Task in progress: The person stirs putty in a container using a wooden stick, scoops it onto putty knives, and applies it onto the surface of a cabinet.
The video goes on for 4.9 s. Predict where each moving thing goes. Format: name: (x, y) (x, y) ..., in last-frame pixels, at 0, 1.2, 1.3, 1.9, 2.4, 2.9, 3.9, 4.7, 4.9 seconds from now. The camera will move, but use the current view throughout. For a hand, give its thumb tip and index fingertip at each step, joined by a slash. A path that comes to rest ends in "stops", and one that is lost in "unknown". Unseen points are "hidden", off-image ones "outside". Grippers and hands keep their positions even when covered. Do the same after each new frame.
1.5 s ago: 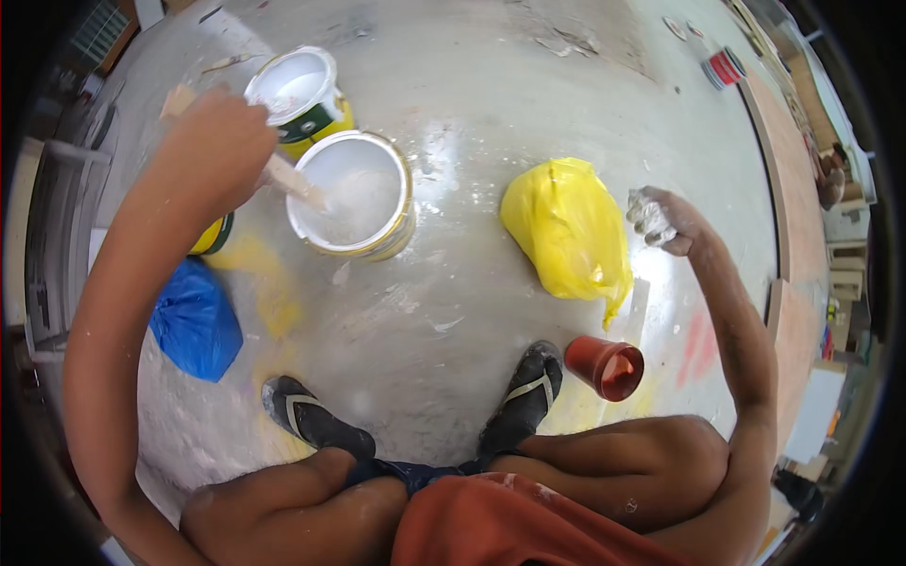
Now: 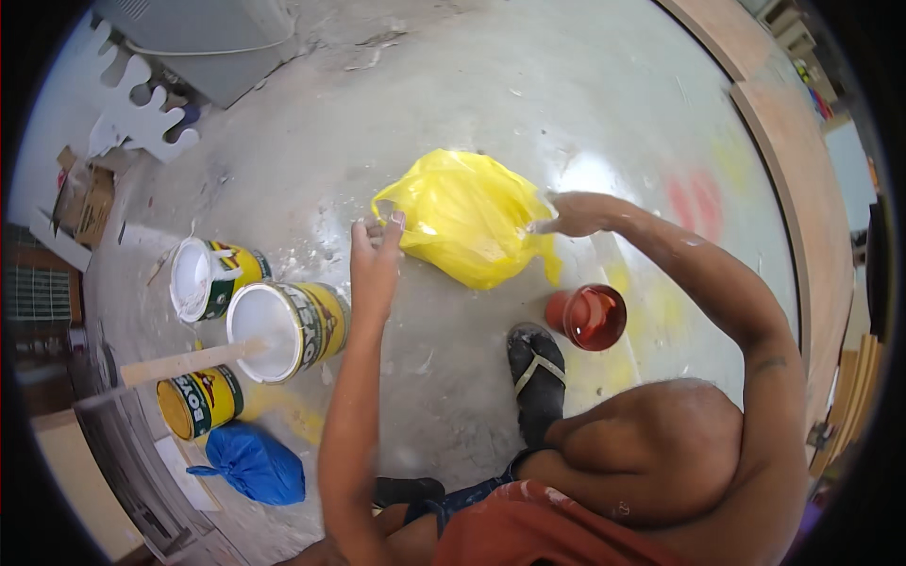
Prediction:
yellow plastic bag: (467, 216) (432, 228) (434, 235) (427, 243) (401, 255) (441, 224) (410, 239) (300, 252) (301, 221)
left hand: (398, 216)/(389, 223) (412, 99)/(423, 99) (414, 142)/(425, 134) (401, 225)/(398, 225) (352, 182)/(360, 190) (375, 177)/(377, 185) (471, 290)/(474, 266) (234, 199)/(254, 191) (360, 225)/(324, 213)
right hand: (531, 232)/(536, 212) (424, 149)/(420, 168) (443, 90)/(427, 104) (432, 198)/(422, 197) (414, 239)/(407, 225) (483, 322)/(489, 314) (484, 230)/(441, 218) (330, 194)/(323, 194) (374, 217)/(379, 221)

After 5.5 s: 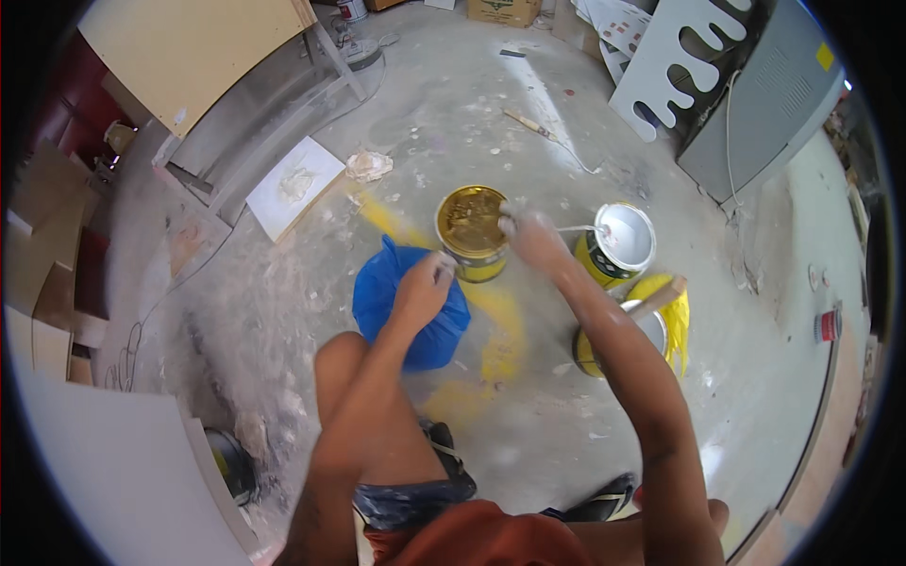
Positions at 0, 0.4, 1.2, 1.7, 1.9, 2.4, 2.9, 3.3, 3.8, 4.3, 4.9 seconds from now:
green and yellow can of white paint: (617, 243) (617, 243) (617, 243) (617, 243) (616, 239) (606, 242) (632, 245) (673, 254) (678, 275) (680, 280) (679, 283)
paint roller with red handle: (563, 229) (563, 229) (563, 229) (563, 229) (563, 229) (563, 229) (546, 217) (580, 210) (583, 229) (588, 234) (585, 238)
left hand: (464, 280)/(459, 275) (469, 255)/(449, 241) (536, 298)/(537, 293) (587, 340)/(591, 312) (627, 339)/(622, 309) (571, 293)/(576, 260) (534, 214)/(539, 207) (563, 206)/(569, 193) (567, 223)/(576, 211) (571, 231)/(580, 223) (570, 236)/(581, 226)
right hand: (511, 228)/(513, 222) (505, 196)/(504, 195) (612, 404)/(625, 397) (650, 257)/(650, 259) (635, 250)/(627, 265) (629, 251)/(613, 261) (650, 260)/(640, 272) (689, 281)/(680, 286) (691, 312)/(684, 312) (692, 315)/(686, 313) (689, 320)/(685, 317)

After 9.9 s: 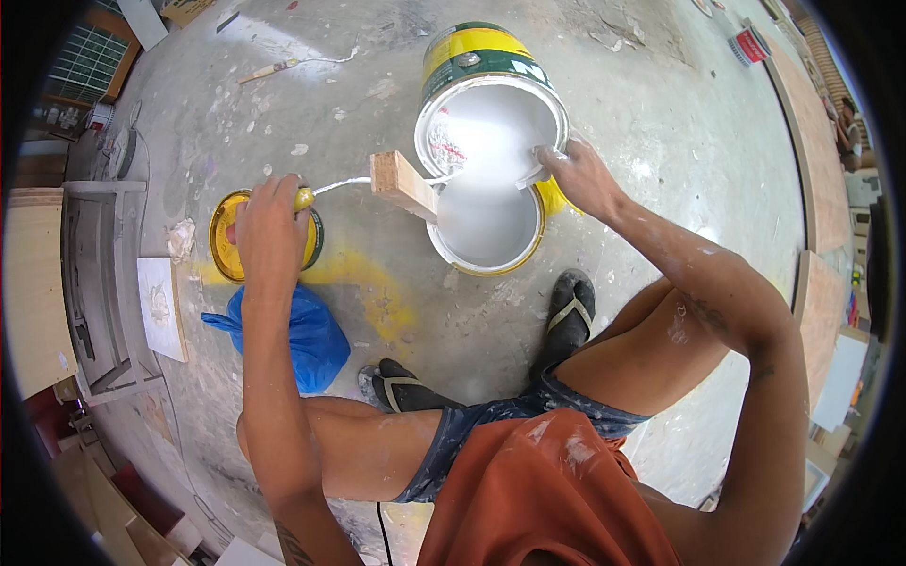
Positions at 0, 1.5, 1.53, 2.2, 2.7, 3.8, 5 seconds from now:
green and yellow can of white paint: (490, 109) (487, 107) (487, 107) (485, 106) (481, 104) (458, 103) (356, 96)
paint roller with red handle: (328, 187) (327, 186) (326, 186) (326, 187) (340, 189) (348, 192) (306, 174)
left hand: (302, 207)/(295, 184) (299, 204)/(290, 187) (299, 204)/(290, 187) (301, 206)/(291, 186) (312, 221)/(303, 201) (314, 227)/(310, 204) (300, 228)/(284, 208)
right hand: (537, 148)/(540, 149) (535, 148)/(536, 143) (535, 148)/(536, 143) (533, 145)/(536, 139) (528, 117)/(529, 127) (505, 102)/(505, 115) (463, 165)/(427, 125)

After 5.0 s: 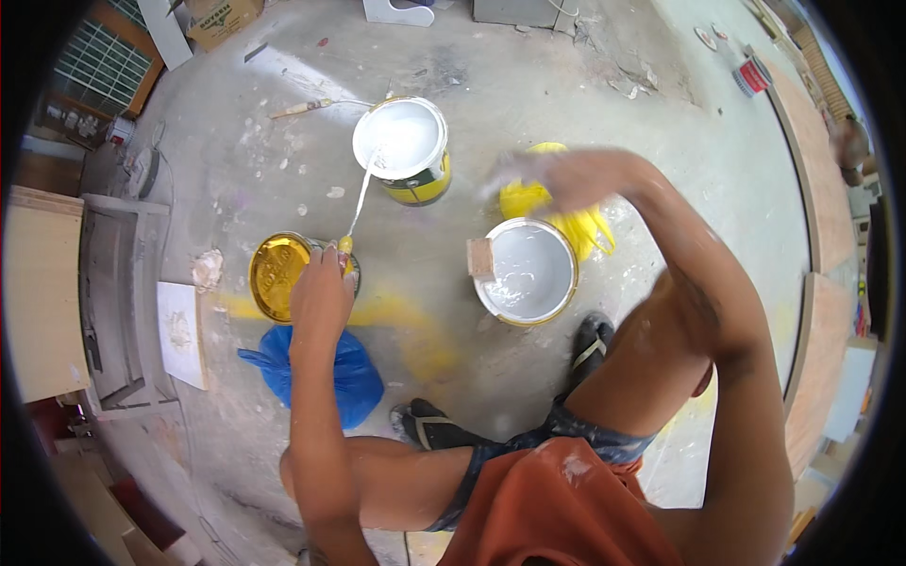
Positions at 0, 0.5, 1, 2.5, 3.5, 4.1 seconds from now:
wooden stirring stick: (484, 263) (563, 232) (611, 219) (581, 226) (554, 241) (526, 279)
paint roller with red handle: (353, 226) (369, 238) (364, 228) (352, 166) stops
open can of putty mixture: (527, 272) (527, 272) (527, 272) (527, 275) (531, 279) (472, 271)
left hand: (346, 278)/(329, 257) (393, 303)/(357, 266) (365, 256)/(352, 246) (492, 298)/(474, 258) (491, 292)/(480, 254) (435, 279)/(425, 243)
right hand: (510, 228)/(475, 189) (539, 229)/(531, 206) (642, 187)/(603, 195) (612, 233)/(557, 229) (590, 243)/(548, 238) (591, 271)/(531, 267)

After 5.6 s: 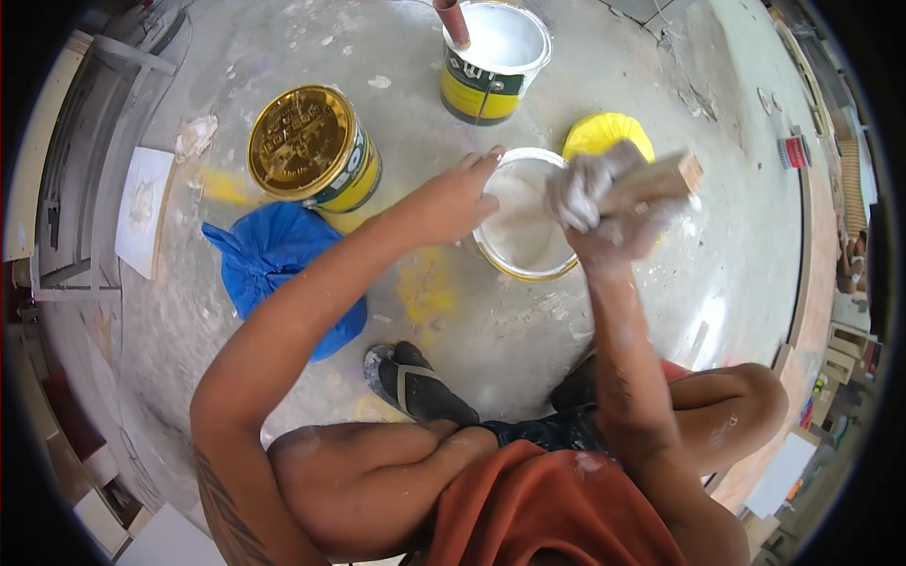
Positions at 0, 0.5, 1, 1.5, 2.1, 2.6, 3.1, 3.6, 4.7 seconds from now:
wooden stirring stick: (616, 194) (638, 195) (632, 164) (626, 154) (638, 198) (641, 169) (632, 168) (624, 201) (618, 171)
left hand: (484, 198)/(493, 149) (485, 200)/(497, 149) (485, 200)/(503, 152) (487, 201)/(503, 154) (484, 204)/(503, 158) (483, 203)/(505, 156) (488, 204)/(506, 158) (483, 207)/(504, 160) (489, 203)/(511, 158)
right hand: (699, 196)/(594, 173) (715, 182)/(628, 181) (706, 154)/(609, 149) (687, 147)/(614, 150) (721, 195)/(627, 190) (717, 145)/(625, 156) (702, 170)/(607, 156) (703, 194)/(609, 195) (712, 181)/(613, 170)

